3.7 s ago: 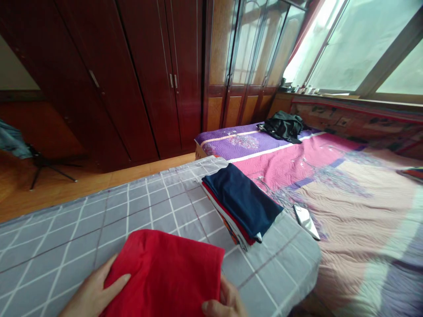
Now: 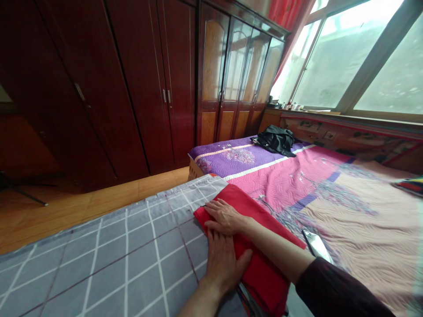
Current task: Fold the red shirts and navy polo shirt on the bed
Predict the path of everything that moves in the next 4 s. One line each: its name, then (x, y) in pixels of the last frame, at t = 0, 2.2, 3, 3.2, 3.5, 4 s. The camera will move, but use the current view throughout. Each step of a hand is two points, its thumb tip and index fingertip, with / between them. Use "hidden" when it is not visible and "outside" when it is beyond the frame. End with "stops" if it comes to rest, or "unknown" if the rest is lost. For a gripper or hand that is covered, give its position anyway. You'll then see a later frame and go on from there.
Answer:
red shirt: (254, 242) (255, 242) (246, 243) (244, 244) (234, 249) (244, 245)
navy polo shirt: hidden hidden hidden hidden (232, 202) (241, 194)
left hand: (249, 252)/(230, 221) (250, 250)/(237, 223) (243, 245)/(228, 220) (240, 245)/(228, 220) (233, 245)/(226, 225) (236, 243)/(227, 221)

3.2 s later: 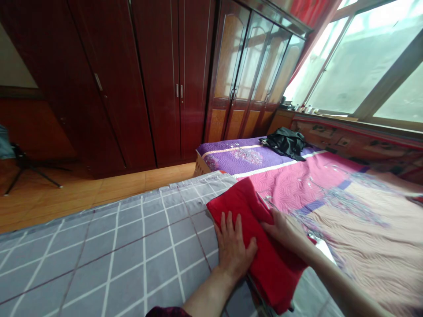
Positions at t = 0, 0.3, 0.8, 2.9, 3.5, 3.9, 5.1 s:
red shirt: (256, 238) (246, 241) (256, 239) hidden outside outside outside
navy polo shirt: hidden (240, 197) (247, 190) hidden outside hidden hidden
pale blue shirt: hidden (253, 197) hidden hidden hidden outside outside

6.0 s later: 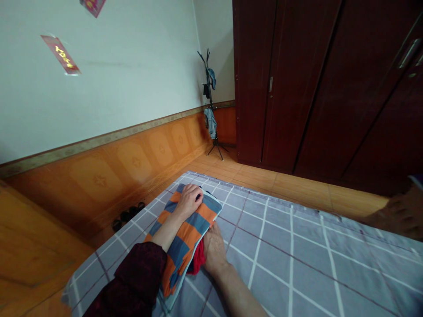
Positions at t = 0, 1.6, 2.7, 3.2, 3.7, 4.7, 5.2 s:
red shirt: (199, 257) hidden (199, 255) (198, 256) (198, 255) (199, 252) (200, 249)
pale blue shirt: (215, 203) (215, 203) (215, 203) (215, 203) (193, 235) (190, 227) (187, 226)
orange and blue striped shirt: (185, 231) hidden (125, 244) (128, 244) (135, 240) (154, 247) (147, 239)

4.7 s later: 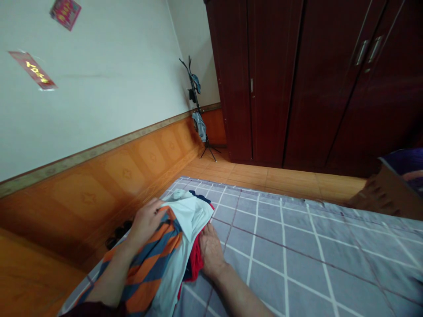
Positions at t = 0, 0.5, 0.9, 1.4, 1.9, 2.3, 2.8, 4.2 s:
orange and blue striped shirt: (149, 260) (141, 252) (136, 247) (131, 241) stops

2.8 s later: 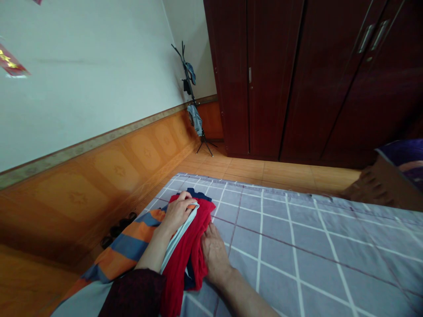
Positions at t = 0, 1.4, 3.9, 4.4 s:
red shirt: (199, 261) (200, 261) (201, 246) (201, 247)

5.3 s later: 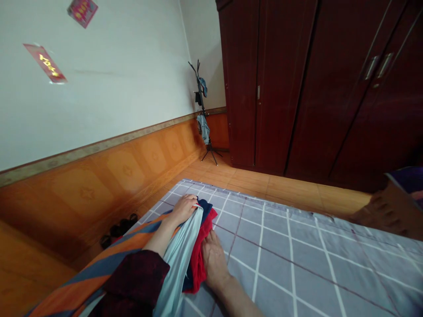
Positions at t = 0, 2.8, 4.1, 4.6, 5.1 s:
red shirt: (201, 251) (204, 241) (206, 229) (207, 230) (224, 222)
navy polo shirt: (204, 210) hidden hidden hidden (189, 266)
pale blue shirt: (182, 255) hidden hidden hidden (169, 261)
right hand: (196, 248)/(191, 228) (215, 230)/(213, 224) (219, 230)/(217, 227) (220, 222)/(222, 223) (267, 205)/(270, 202)

